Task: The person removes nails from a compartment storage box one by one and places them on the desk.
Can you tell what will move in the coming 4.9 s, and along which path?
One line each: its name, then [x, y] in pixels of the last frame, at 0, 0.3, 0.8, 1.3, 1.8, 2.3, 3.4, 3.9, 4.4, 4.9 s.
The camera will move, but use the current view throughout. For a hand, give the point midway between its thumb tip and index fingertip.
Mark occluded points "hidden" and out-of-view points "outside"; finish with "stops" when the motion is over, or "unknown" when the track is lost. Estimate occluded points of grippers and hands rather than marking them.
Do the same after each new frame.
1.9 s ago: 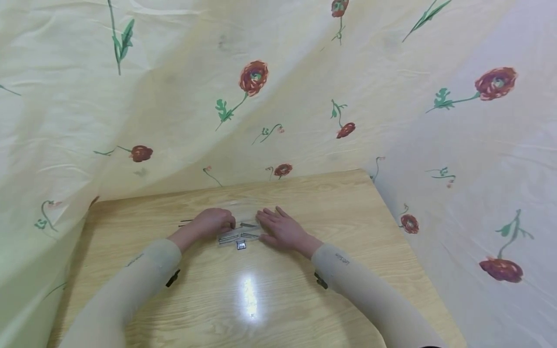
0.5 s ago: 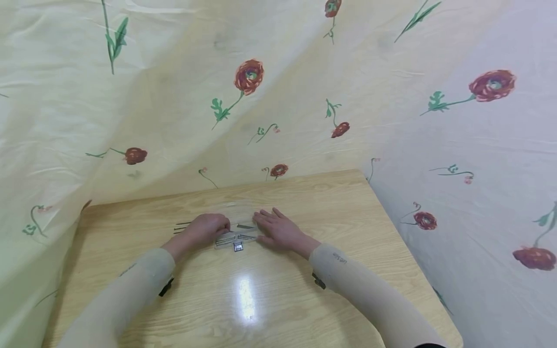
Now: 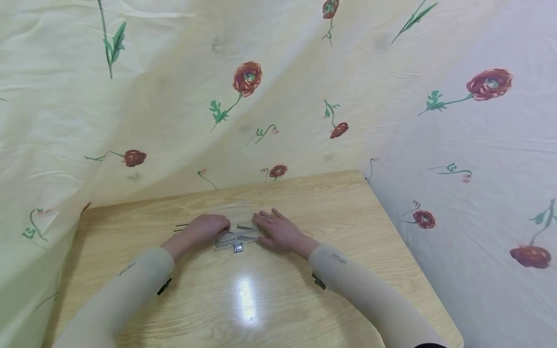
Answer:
dark metal nail: hidden hidden hidden [229, 227] [227, 220] [190, 233] [182, 244] [183, 244] [184, 246] hidden
left hand: [235, 233] [236, 232] [234, 229] [232, 226] [231, 222] [196, 236] [186, 247] [187, 245] [188, 245] [216, 228]

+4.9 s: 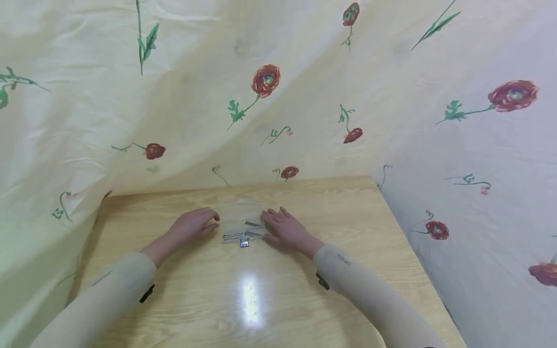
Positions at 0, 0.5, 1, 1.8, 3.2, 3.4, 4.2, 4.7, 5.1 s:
dark metal nail: [252, 224] [252, 224] [252, 224] [254, 224] [249, 222] [242, 222] [197, 232] [191, 245] [193, 248]
left hand: [226, 224] [254, 221] [259, 224] [262, 225] [255, 221] [246, 221] [205, 235] [197, 246] [199, 250]

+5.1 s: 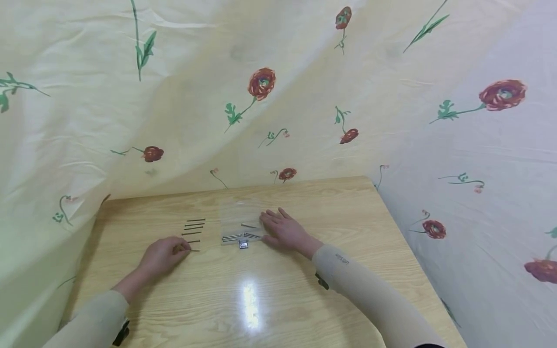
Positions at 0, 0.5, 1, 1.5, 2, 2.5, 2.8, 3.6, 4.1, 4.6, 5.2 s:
dark metal nail: [249, 226] [249, 226] [249, 226] [249, 226] [249, 226] [249, 226] [249, 226] [250, 225] [248, 226] [250, 222] [226, 222]
left hand: [198, 252] [199, 251] [199, 252] [202, 249] [217, 235] [242, 224] [253, 223] [258, 225] [255, 226] [255, 223] [231, 223]

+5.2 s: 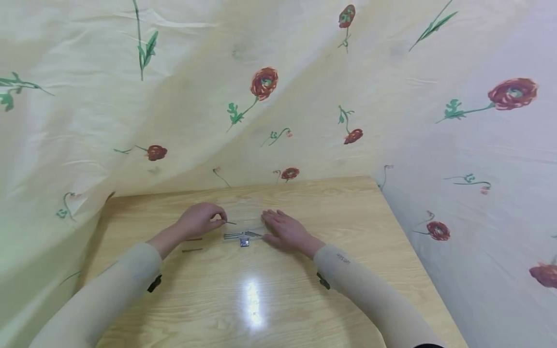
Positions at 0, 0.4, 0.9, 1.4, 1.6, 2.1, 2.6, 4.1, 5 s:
dark metal nail: [229, 222] [202, 234] [195, 255] [195, 257] [195, 254] [196, 254] [195, 252] hidden hidden
left hand: [234, 223] [207, 235] [199, 256] [198, 259] [198, 257] [199, 256] [198, 256] [241, 234] [243, 237]

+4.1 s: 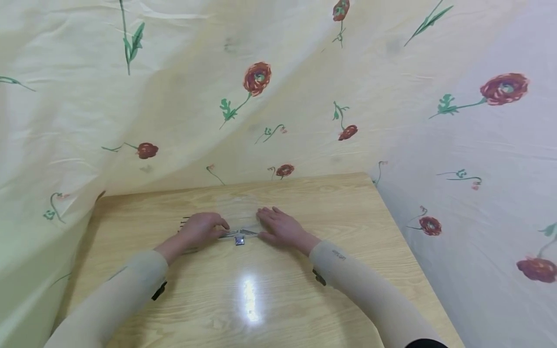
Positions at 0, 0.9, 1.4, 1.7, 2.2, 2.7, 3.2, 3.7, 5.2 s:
dark metal nail: hidden hidden hidden [230, 234] [227, 232] [215, 227] [187, 253] [185, 256] hidden
left hand: [236, 232] [238, 235] [237, 236] [236, 235] [235, 234] [220, 230] [191, 255] [187, 260] [209, 239]

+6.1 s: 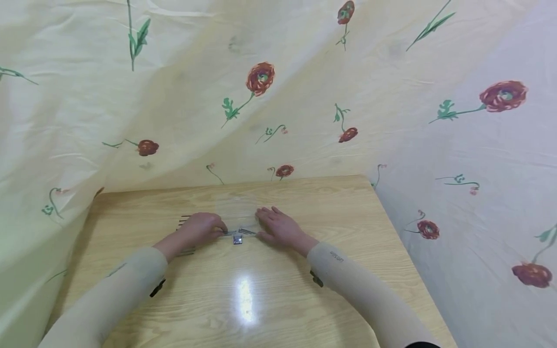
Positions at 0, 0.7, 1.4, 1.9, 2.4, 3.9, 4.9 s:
dark metal nail: hidden hidden [230, 231] [231, 229] [218, 226] [185, 261] [186, 257]
left hand: [233, 234] [236, 234] [235, 233] [237, 231] [223, 228] [190, 262] [191, 259]

